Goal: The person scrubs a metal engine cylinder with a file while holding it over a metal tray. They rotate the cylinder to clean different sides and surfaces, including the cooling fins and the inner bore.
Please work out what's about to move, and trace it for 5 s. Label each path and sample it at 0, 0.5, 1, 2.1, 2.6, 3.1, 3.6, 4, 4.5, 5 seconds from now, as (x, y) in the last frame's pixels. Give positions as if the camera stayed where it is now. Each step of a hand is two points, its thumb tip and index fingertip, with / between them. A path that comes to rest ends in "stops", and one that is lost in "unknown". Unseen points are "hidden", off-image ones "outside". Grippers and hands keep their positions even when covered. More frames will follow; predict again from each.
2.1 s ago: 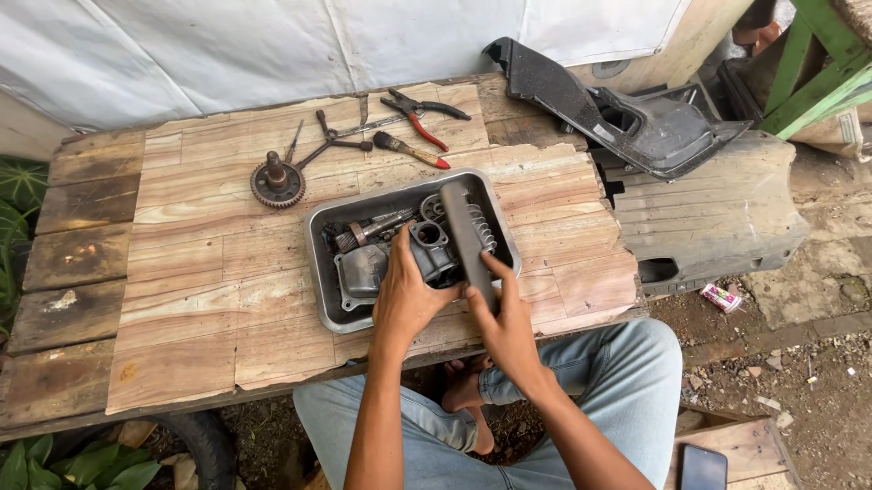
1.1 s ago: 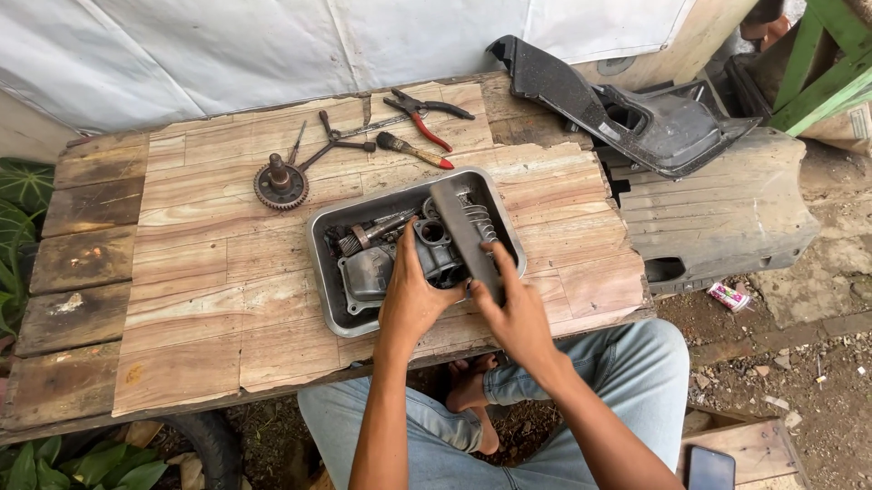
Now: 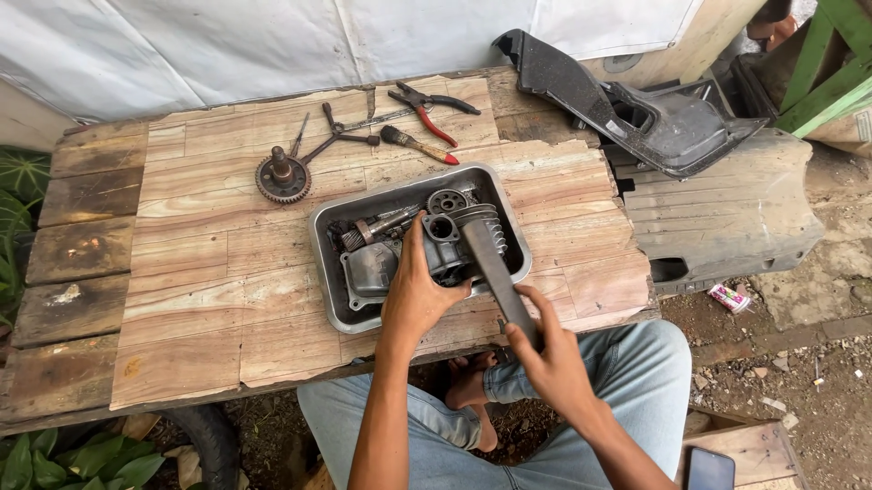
flat metal file: (503, 286) (497, 270) (487, 247) (484, 231) (535, 282) (529, 279) (514, 272) (475, 219) (493, 257) (501, 248)
finned metal engine cylinder: (454, 244) (453, 244) (452, 242) (448, 239) (456, 242) (401, 222) (436, 232) (439, 231) (445, 235) (449, 234)
left hand: (474, 285)/(419, 210) (474, 284)/(417, 208) (471, 282)/(416, 208) (468, 279)/(410, 208) (470, 282)/(412, 212) (441, 254)/(347, 223) (455, 263)/(390, 213) (444, 267)/(411, 226) (476, 282)/(424, 215) (431, 225)/(413, 207)
right hand: (505, 326)/(512, 283) (489, 314)/(502, 271) (479, 291)/(489, 248) (487, 265)/(495, 224) (537, 325)/(548, 284) (532, 323)/(543, 281) (518, 315)/(526, 274) (470, 258)/(487, 214) (485, 299)/(500, 254) (493, 286)/(509, 241)

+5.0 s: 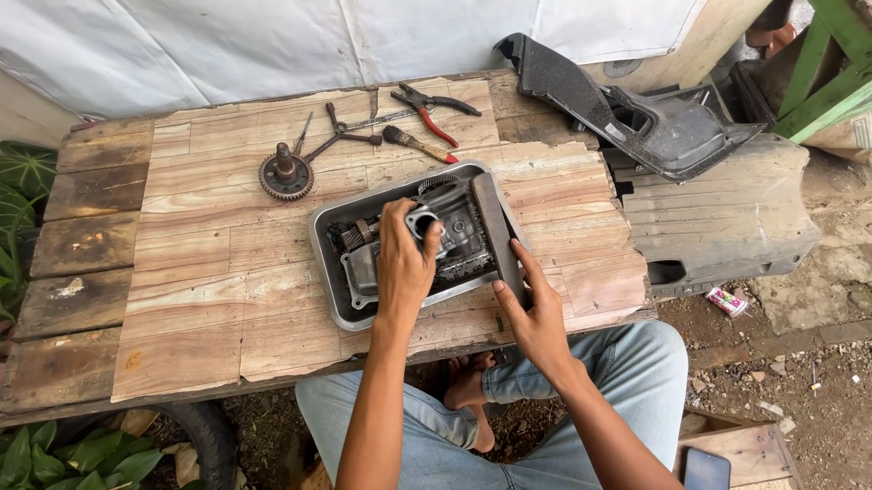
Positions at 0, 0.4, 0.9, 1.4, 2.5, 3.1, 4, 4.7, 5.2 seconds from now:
flat metal file: (503, 245) (505, 262) (506, 266) (491, 277) (506, 281) (484, 289) (525, 269) (478, 260) (491, 233)
left hand: (434, 221)/(415, 203) (420, 216)/(415, 204) (423, 219)/(415, 203) (421, 220)/(416, 207) (412, 222)/(412, 216) (415, 231)/(415, 216) (417, 235)/(419, 220) (442, 236)/(428, 210) (446, 236)/(440, 205)
right hand: (495, 282)/(511, 238) (504, 302)/(516, 255) (495, 302)/(508, 257) (488, 317)/(494, 273) (509, 324)/(519, 270) (486, 328)/(488, 283) (520, 308)/(526, 264) (471, 285)/(494, 245) (487, 248)/(505, 210)

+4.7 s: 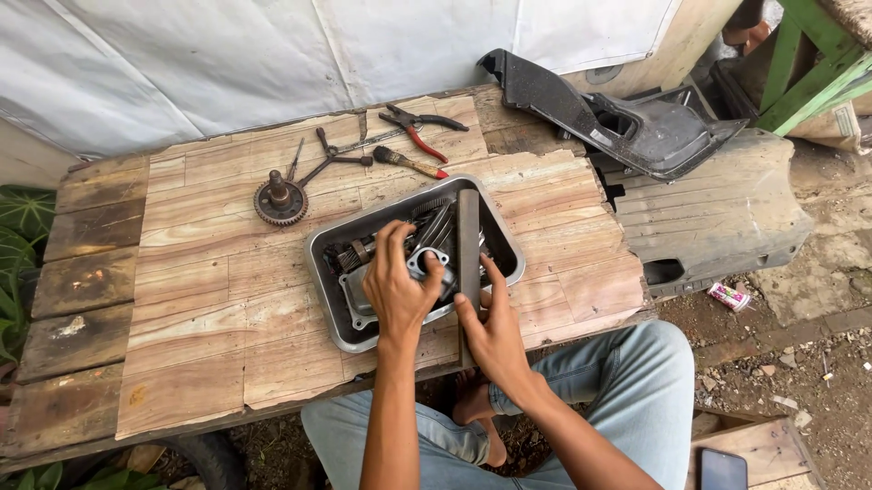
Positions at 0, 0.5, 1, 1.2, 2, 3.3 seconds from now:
flat metal file: (467, 272) (478, 245) (457, 281) (464, 264) (459, 269) (462, 274)
left hand: (431, 251)/(416, 226) (434, 250)/(428, 220) (433, 248)/(430, 220) (431, 245)/(430, 220) (429, 244)/(431, 219) (433, 239)/(430, 213)
right hand: (462, 297)/(482, 256) (475, 259)/(490, 222) (451, 297)/(471, 247) (457, 276)/(474, 230) (451, 281)/(479, 235) (454, 283)/(481, 237)

